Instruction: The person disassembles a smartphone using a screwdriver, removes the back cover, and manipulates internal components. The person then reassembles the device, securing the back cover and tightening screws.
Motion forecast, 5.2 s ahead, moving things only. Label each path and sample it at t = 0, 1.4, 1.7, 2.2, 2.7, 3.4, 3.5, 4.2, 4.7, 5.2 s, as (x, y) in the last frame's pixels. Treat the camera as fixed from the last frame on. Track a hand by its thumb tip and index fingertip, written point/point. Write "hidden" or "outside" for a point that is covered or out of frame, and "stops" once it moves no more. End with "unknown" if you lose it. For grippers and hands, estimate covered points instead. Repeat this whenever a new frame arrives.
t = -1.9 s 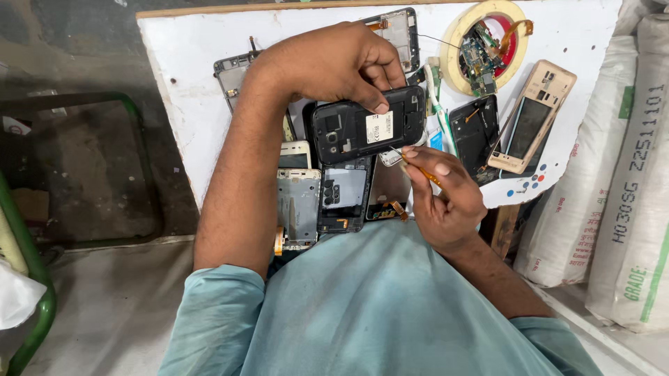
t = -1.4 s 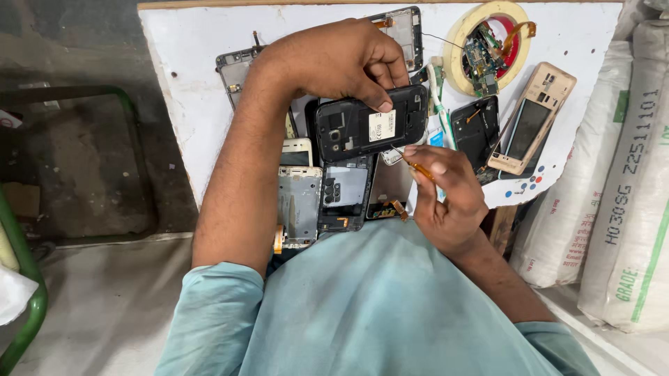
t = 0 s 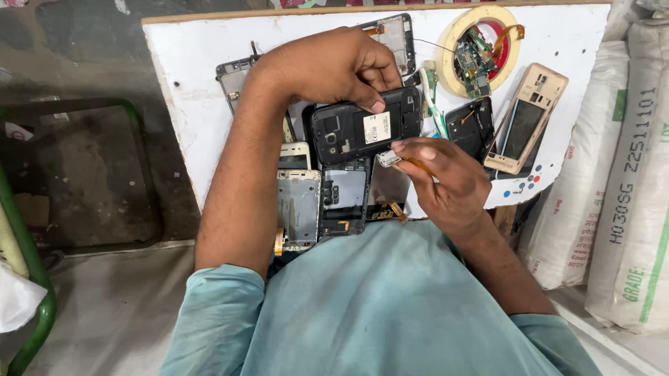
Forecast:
small orange screwdriver: (417, 163) (414, 151) (413, 151) (412, 155) (422, 150) (413, 153) (414, 150) (411, 159) stops
right hand: (403, 158)/(427, 142) (411, 156)/(420, 138) (399, 157)/(418, 133) (411, 153)/(420, 137) (402, 144)/(432, 119) (397, 148)/(416, 133) (397, 151)/(426, 125) (398, 153)/(419, 144) (403, 154)/(415, 147) (412, 152)/(414, 149)

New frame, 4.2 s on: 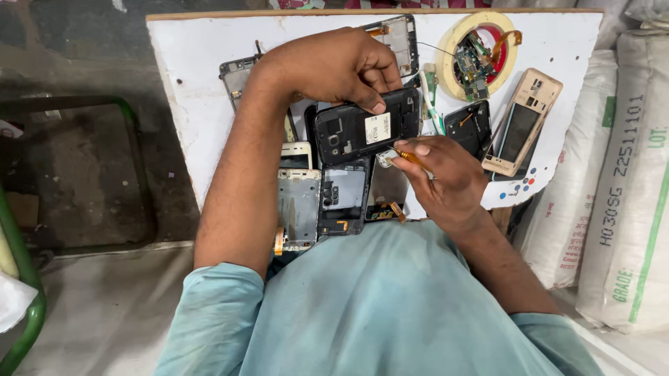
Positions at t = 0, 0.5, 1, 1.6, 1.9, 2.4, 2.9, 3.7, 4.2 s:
right hand: (400, 154)/(422, 144) (405, 154)/(419, 147) (413, 153)/(417, 149) (402, 157)/(426, 154) (398, 145)/(422, 147) (395, 143)/(417, 149) (409, 150)/(405, 153) (389, 156)/(420, 158) (408, 142)/(426, 131)

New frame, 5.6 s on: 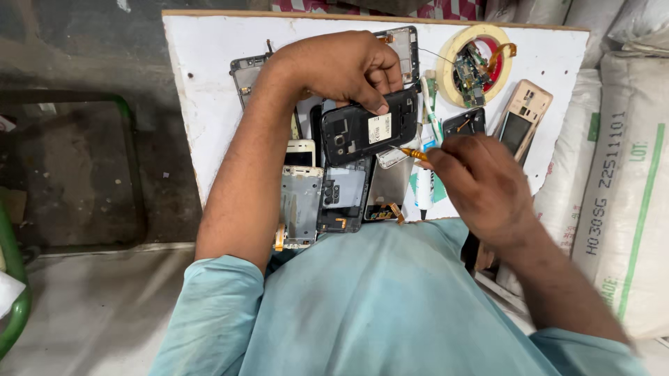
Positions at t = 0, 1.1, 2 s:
right hand: (440, 168)/(434, 155) (428, 171)/(430, 159) (413, 168)/(440, 172)

